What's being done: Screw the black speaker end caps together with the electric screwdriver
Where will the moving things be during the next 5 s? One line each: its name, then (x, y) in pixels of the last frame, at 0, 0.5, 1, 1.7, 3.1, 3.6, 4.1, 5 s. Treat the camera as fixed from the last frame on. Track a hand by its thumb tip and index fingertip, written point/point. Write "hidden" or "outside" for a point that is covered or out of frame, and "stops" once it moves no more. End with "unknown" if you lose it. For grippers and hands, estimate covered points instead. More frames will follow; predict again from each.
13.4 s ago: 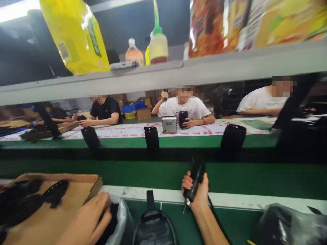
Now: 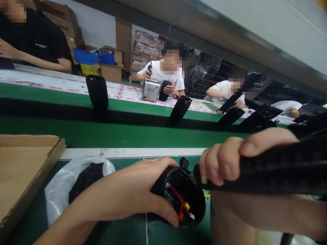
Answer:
black electric screwdriver: hidden hidden hidden (283, 111) (175, 138) (173, 141) (173, 141) (175, 140)
black cylindrical speaker: (180, 196) (181, 197) (182, 195) (180, 194) hidden (128, 97) stops
black cylindrical speaker: (180, 110) (180, 110) (180, 110) (180, 110) (180, 110) (180, 110) (186, 115) (148, 174)

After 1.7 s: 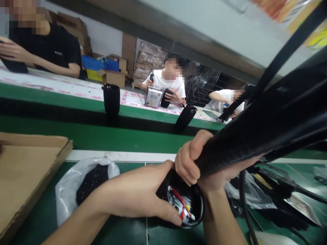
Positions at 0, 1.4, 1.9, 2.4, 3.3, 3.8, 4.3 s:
black electric screwdriver: (261, 126) (177, 145) stops
black cylindrical speaker: (181, 199) hidden (133, 105) stops
black cylindrical speaker: (185, 118) (185, 118) (185, 118) (187, 123) (150, 180) (153, 191) (154, 193)
right hand: (275, 149)/(193, 159) (183, 142)/(177, 143) (180, 145)/(174, 144) (179, 148)/(172, 144) (182, 142)/(177, 143) (181, 142)/(175, 143) (180, 144)/(174, 143)

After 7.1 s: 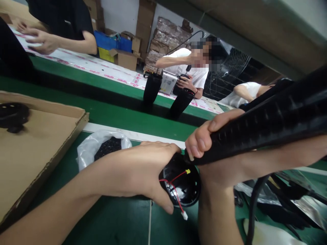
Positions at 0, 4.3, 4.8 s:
black cylindrical speaker: (179, 180) (188, 188) (195, 189)
left hand: (174, 211)/(185, 172) (174, 217)/(185, 182) (173, 209)/(175, 185)

